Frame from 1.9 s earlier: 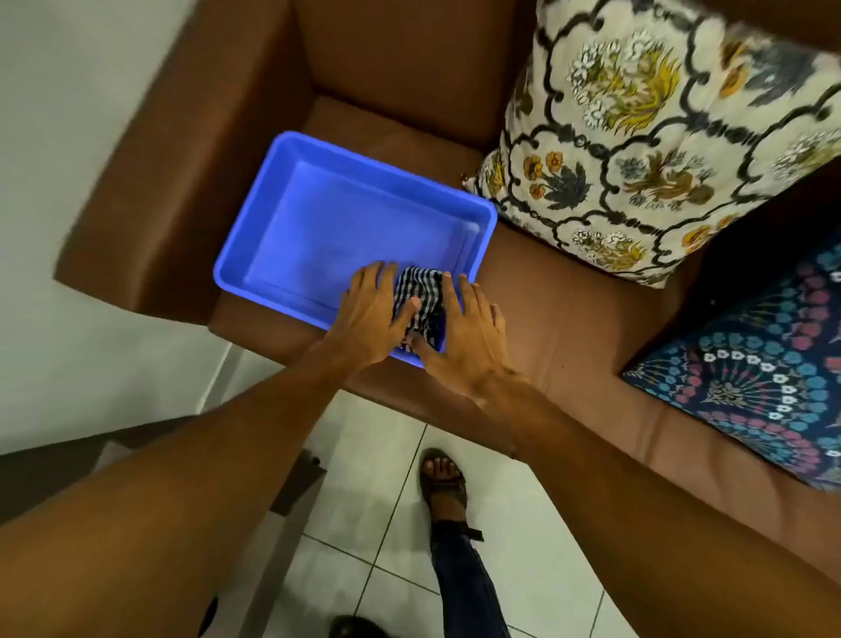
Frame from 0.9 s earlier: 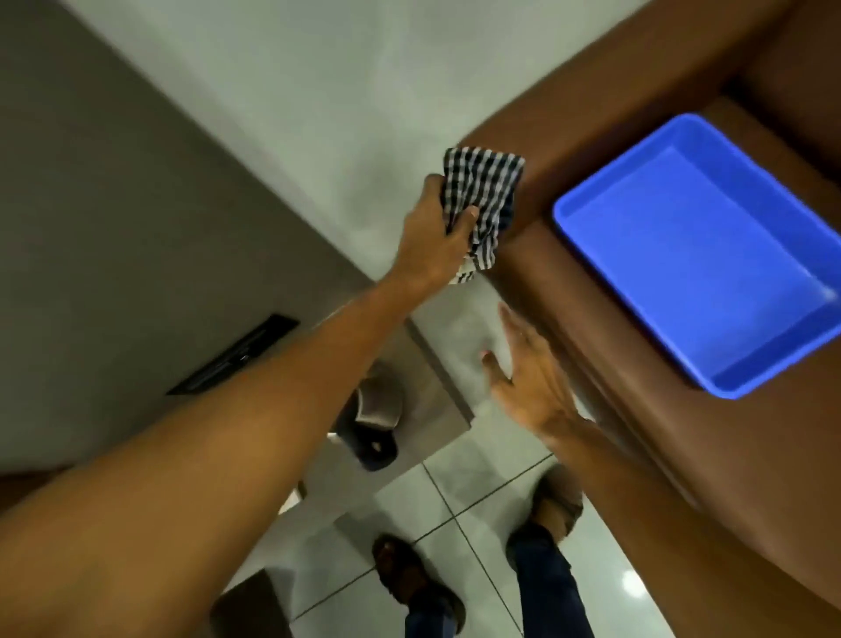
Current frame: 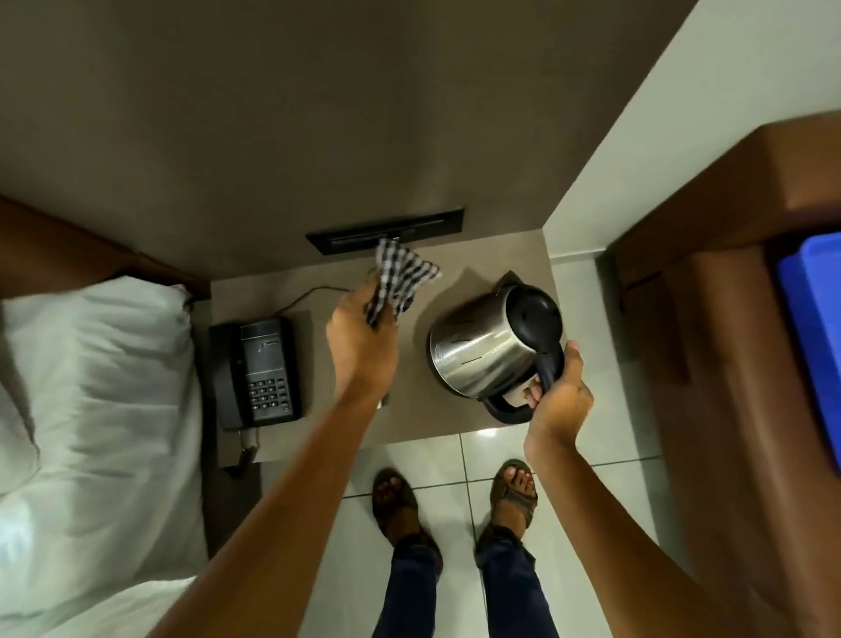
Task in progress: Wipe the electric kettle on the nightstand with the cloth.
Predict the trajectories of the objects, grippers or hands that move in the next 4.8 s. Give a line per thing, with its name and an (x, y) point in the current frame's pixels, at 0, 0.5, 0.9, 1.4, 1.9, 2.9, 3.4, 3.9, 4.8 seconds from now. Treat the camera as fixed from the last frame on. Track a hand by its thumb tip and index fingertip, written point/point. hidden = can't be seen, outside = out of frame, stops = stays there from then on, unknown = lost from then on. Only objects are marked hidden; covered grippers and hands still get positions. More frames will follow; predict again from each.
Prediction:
black and white checkered cloth: (398, 278) (462, 302) (438, 301) (446, 334) (420, 272) (410, 300) (464, 305) (440, 326) (311, 401)
steel electric kettle with black handle: (494, 345) (483, 308) (480, 306) (476, 302) (479, 299) (471, 307) (489, 331) (490, 303) (459, 336)
left hand: (382, 302)/(382, 280) (445, 348)/(463, 309) (425, 343)/(432, 301) (438, 369)/(448, 336) (411, 312)/(409, 271) (397, 332)/(397, 299) (445, 324)/(446, 295) (439, 338)/(442, 312) (308, 415)/(296, 393)
right hand: (570, 347)/(540, 348) (558, 325)/(532, 327) (552, 322)/(523, 328) (543, 320)/(513, 317) (551, 305)/(524, 307) (541, 307)/(517, 316) (557, 336)/(533, 339) (563, 308)/(538, 309) (500, 332)/(487, 373)

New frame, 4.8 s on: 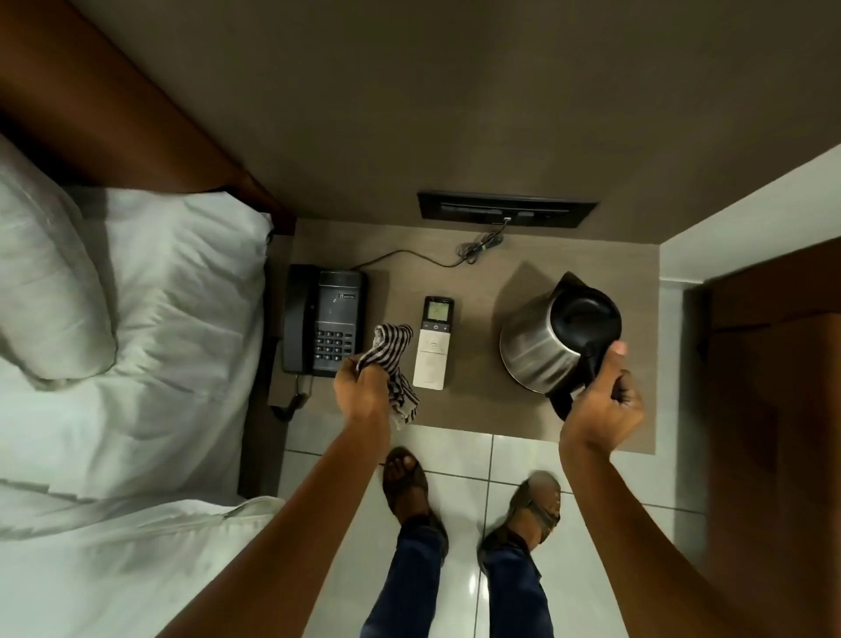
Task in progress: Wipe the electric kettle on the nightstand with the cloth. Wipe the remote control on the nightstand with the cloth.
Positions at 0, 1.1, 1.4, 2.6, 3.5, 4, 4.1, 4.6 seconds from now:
black and white checkered cloth: (390, 367) (392, 351) (394, 317) (438, 244) (423, 308) (428, 284) (420, 313) (433, 292)
white remote control with black display end: (434, 343) (434, 343) (434, 343) (429, 317) (433, 297) (430, 290) (428, 284) (432, 280)
left hand: (382, 381)/(374, 355) (385, 362)/(378, 344) (388, 332)/(382, 315) (429, 269)/(429, 231) (403, 324)/(414, 306) (416, 312)/(428, 281) (404, 339)/(416, 317) (414, 316)/(431, 298)
right hand: (618, 349)/(588, 388) (508, 441)/(501, 449) (425, 353)/(462, 341) (438, 292)/(409, 290) (450, 297)/(410, 299) (443, 293)/(413, 290) (444, 287)/(404, 298) (444, 295)/(412, 291)

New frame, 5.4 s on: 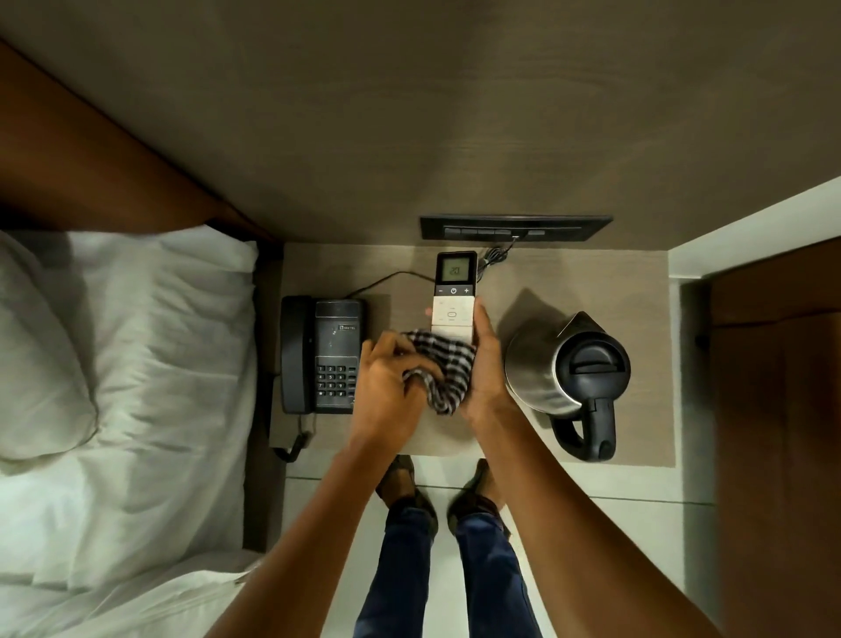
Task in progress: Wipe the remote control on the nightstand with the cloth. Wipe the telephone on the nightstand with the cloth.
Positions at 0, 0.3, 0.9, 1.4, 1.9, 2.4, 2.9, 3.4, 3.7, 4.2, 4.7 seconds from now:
black and white checkered cloth: (440, 368) (421, 396) (400, 396) (392, 395) (342, 375) (346, 309) (332, 325) (336, 377) (337, 311) (333, 311) (339, 381)
white remote control with black display end: (453, 312) (448, 337) (442, 349) stops
left hand: (414, 379)/(438, 371) (398, 395)/(415, 390) (375, 395)/(392, 391) (368, 393)/(383, 387) (330, 389)/(334, 376) (350, 353)/(345, 305) (320, 353)/(329, 331) (324, 408)/(331, 375) (332, 351)/(335, 307) (328, 352)/(326, 313) (321, 422)/(331, 384)
right hand: (475, 305)/(425, 316) (468, 326)/(432, 336) (441, 347)/(451, 344) (437, 352)/(456, 346) (403, 382)/(415, 355) (352, 365)/(361, 344) (356, 368)/(368, 350) (357, 370)/(372, 352) (356, 365)/(368, 352) (354, 366)/(367, 355) (358, 376)/(370, 359)

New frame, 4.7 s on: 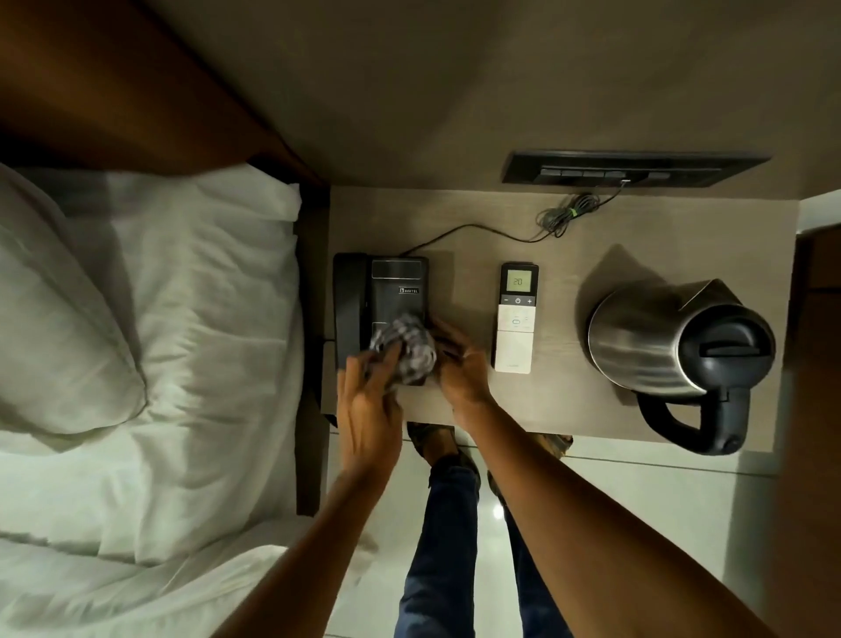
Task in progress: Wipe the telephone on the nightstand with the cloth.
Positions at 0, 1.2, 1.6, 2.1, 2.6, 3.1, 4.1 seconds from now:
black and white checkered cloth: (403, 350) (400, 252) (410, 293) (402, 276) (405, 286) (403, 321) outside
left hand: (385, 394)/(395, 354) (380, 300)/(390, 255) (391, 330)/(396, 290) (400, 310)/(404, 277) (395, 325)/(401, 286) (390, 361)/(398, 322) outside
right hand: (420, 343)/(430, 324) (419, 338)/(428, 322) (423, 342)/(429, 326) (417, 338)/(424, 321) (417, 332)/(425, 319) (422, 342)/(433, 332) outside

